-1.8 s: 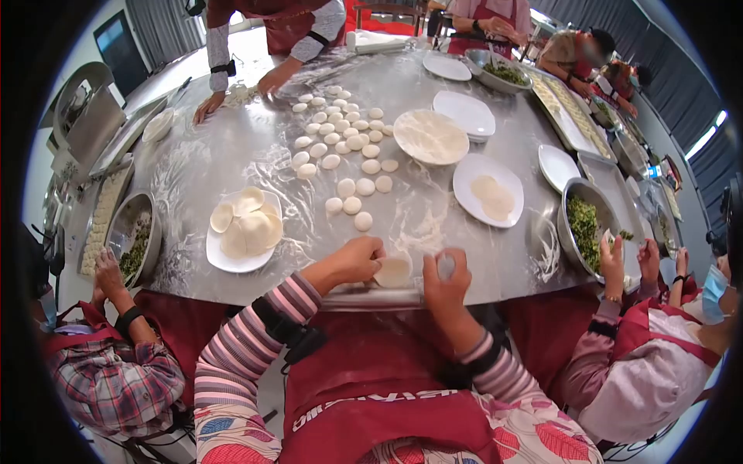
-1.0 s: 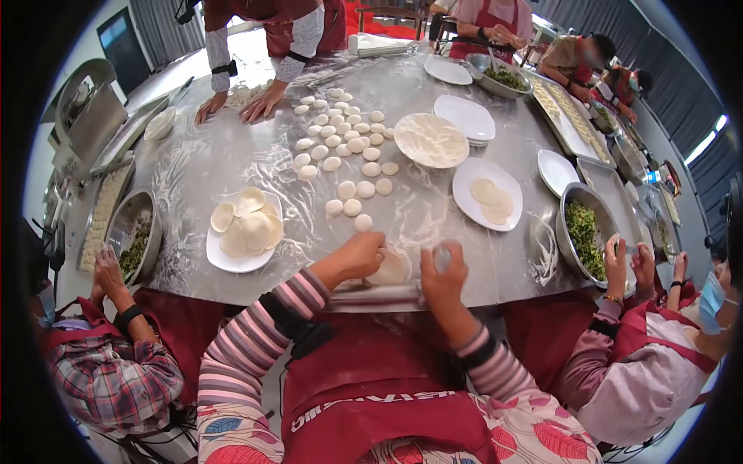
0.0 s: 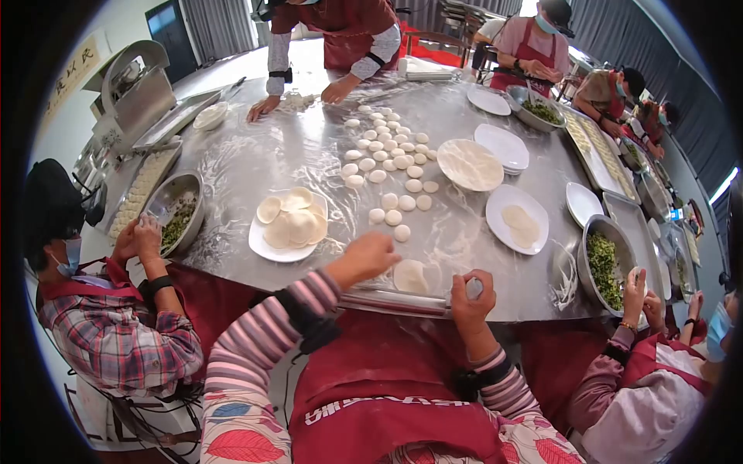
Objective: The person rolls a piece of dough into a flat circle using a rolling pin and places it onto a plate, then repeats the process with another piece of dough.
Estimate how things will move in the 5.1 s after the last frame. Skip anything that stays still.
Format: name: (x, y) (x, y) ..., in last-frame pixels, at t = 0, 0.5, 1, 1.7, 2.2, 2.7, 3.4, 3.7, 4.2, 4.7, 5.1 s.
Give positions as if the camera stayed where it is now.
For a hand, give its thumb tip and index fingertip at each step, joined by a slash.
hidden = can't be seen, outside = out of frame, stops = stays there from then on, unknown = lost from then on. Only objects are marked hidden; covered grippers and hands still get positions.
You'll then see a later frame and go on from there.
metal rolling pin with handle: (397, 303) (395, 302) (389, 301) (395, 305) (410, 293) (412, 305) (409, 303) (408, 277) (406, 293) (406, 300) (407, 302)
round piece of dough: (410, 276) (385, 275) (296, 205) (296, 205) (296, 205) (296, 205) hidden hidden hidden hidden hidden
round piece of dough: (402, 233) (402, 233) (402, 233) (403, 254) (425, 263) (429, 274) (424, 279) (424, 263) (423, 275) stops
left hand: (396, 260)/(386, 253) (387, 266)/(390, 251) (359, 205)/(363, 201) (397, 276)/(393, 260) (416, 276)/(416, 271) (418, 281)/(415, 281) (420, 271)/(417, 266) (424, 260)/(418, 257) (419, 267)/(417, 262) stops
right hand: (456, 278)/(468, 275) (456, 284)/(467, 281) (456, 281)/(469, 276) (458, 277)/(467, 276) (455, 253)/(463, 252) (460, 266)/(469, 264) (458, 269)/(470, 265) (448, 229)/(462, 224) (454, 254)/(467, 250) (456, 261)/(470, 258) (457, 262)/(469, 257)

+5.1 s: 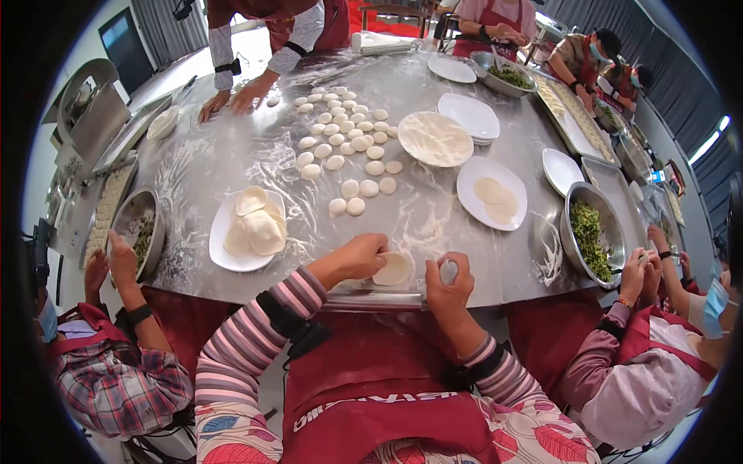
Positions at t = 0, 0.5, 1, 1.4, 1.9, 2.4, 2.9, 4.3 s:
metal rolling pin with handle: (377, 302) (377, 288) (380, 272) (379, 272) (358, 304) (363, 306) (382, 289) (379, 299)
round piece of dough: (391, 269) (397, 265) (399, 253) (395, 251) (315, 258) (252, 225) (252, 225) hidden
round piece of dough: (338, 206) (338, 206) (338, 206) (338, 206) (338, 206) (338, 206) (388, 262) (394, 270)
left hand: (384, 259)/(384, 255) (389, 261)/(387, 258) (392, 254)/(390, 249) (388, 258)/(385, 256) (311, 258)/(315, 249) (327, 202)/(322, 197) (389, 257)/(380, 248) (385, 262)/(382, 259)
right hand: (428, 251)/(441, 245) (424, 238)/(439, 232) (418, 218)/(433, 213) (421, 221)/(437, 214) (431, 264)/(443, 261) (434, 267)/(447, 263) (425, 237)/(440, 233) (426, 247)/(442, 240)

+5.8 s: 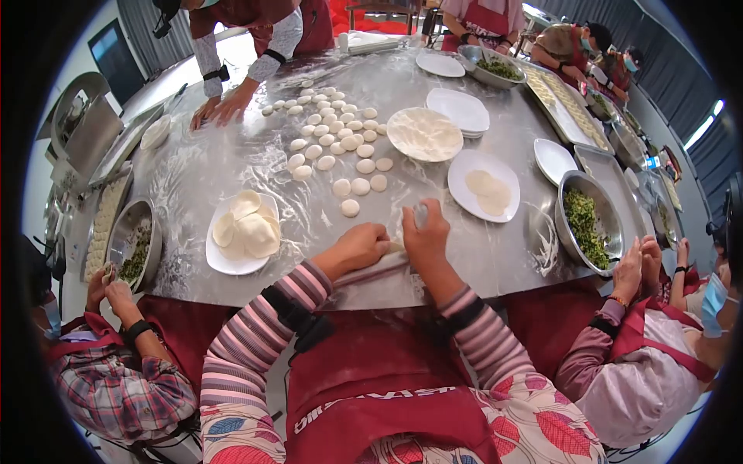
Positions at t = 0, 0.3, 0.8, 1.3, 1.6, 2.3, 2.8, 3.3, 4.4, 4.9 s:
metal rolling pin with handle: (371, 270) (371, 273) (372, 264) (367, 263) (359, 300) (365, 301) (370, 274) (366, 268) (370, 292) (371, 287)
round piece of dough: (394, 247) (393, 251) (389, 244) (386, 245) (358, 269) (245, 209) (245, 209) hidden hidden hidden
round piece of dough: (349, 208) (349, 208) (349, 208) (349, 208) (349, 208) (351, 209) (380, 248) (380, 252) (382, 267) (387, 265)
left hand: (388, 246)/(384, 245) (384, 250)/(383, 246) (382, 241)/(381, 235) (381, 244)/(376, 244) (357, 267)/(358, 261) (349, 206)/(341, 204) (383, 241)/(379, 233) (377, 251)/(375, 245) (375, 254)/(372, 247) (380, 262)/(378, 257)
right hand: (405, 209)/(420, 202) (412, 215)/(426, 209) (402, 202)/(415, 194) (406, 207)/(418, 200) (424, 253)/(433, 253) (422, 259)/(435, 254) (407, 219)/(420, 212) (407, 212)/(421, 205) (418, 243)/(433, 236) (417, 236)/(432, 229)

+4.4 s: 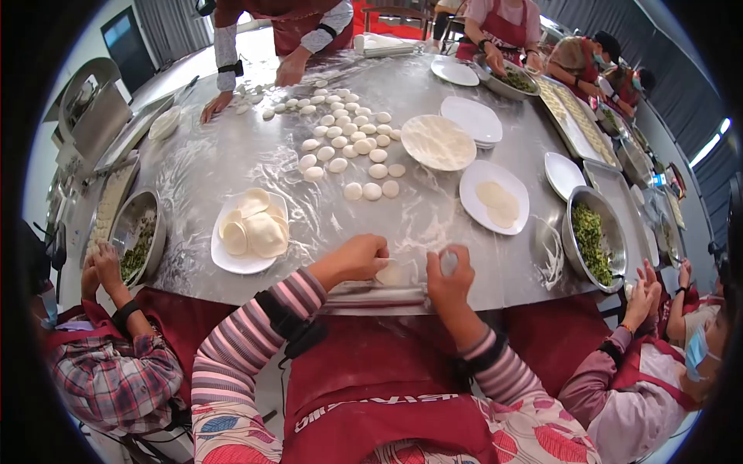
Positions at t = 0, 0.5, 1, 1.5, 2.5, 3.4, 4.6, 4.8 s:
metal rolling pin with handle: (378, 298) (380, 293) (379, 276) (383, 278) (381, 303) (380, 302) (363, 302) (367, 300)
round piece of dough: (390, 274) (396, 271) (399, 257) (406, 256) (395, 275) (393, 275) (262, 205) (262, 205)
left hand: (384, 261)/(382, 253) (389, 268)/(387, 264) (392, 257)/(388, 251) (395, 256)/(394, 252) (389, 261)/(387, 256) (386, 261)/(384, 258) (300, 175)/(296, 172) (375, 159)/(376, 153)
right hand: (430, 252)/(445, 246) (429, 244)/(444, 239) (421, 217)/(434, 212) (424, 223)/(437, 217) (433, 260)/(447, 255) (430, 259)/(446, 253) (435, 263)/(447, 259) (433, 265)/(446, 261)

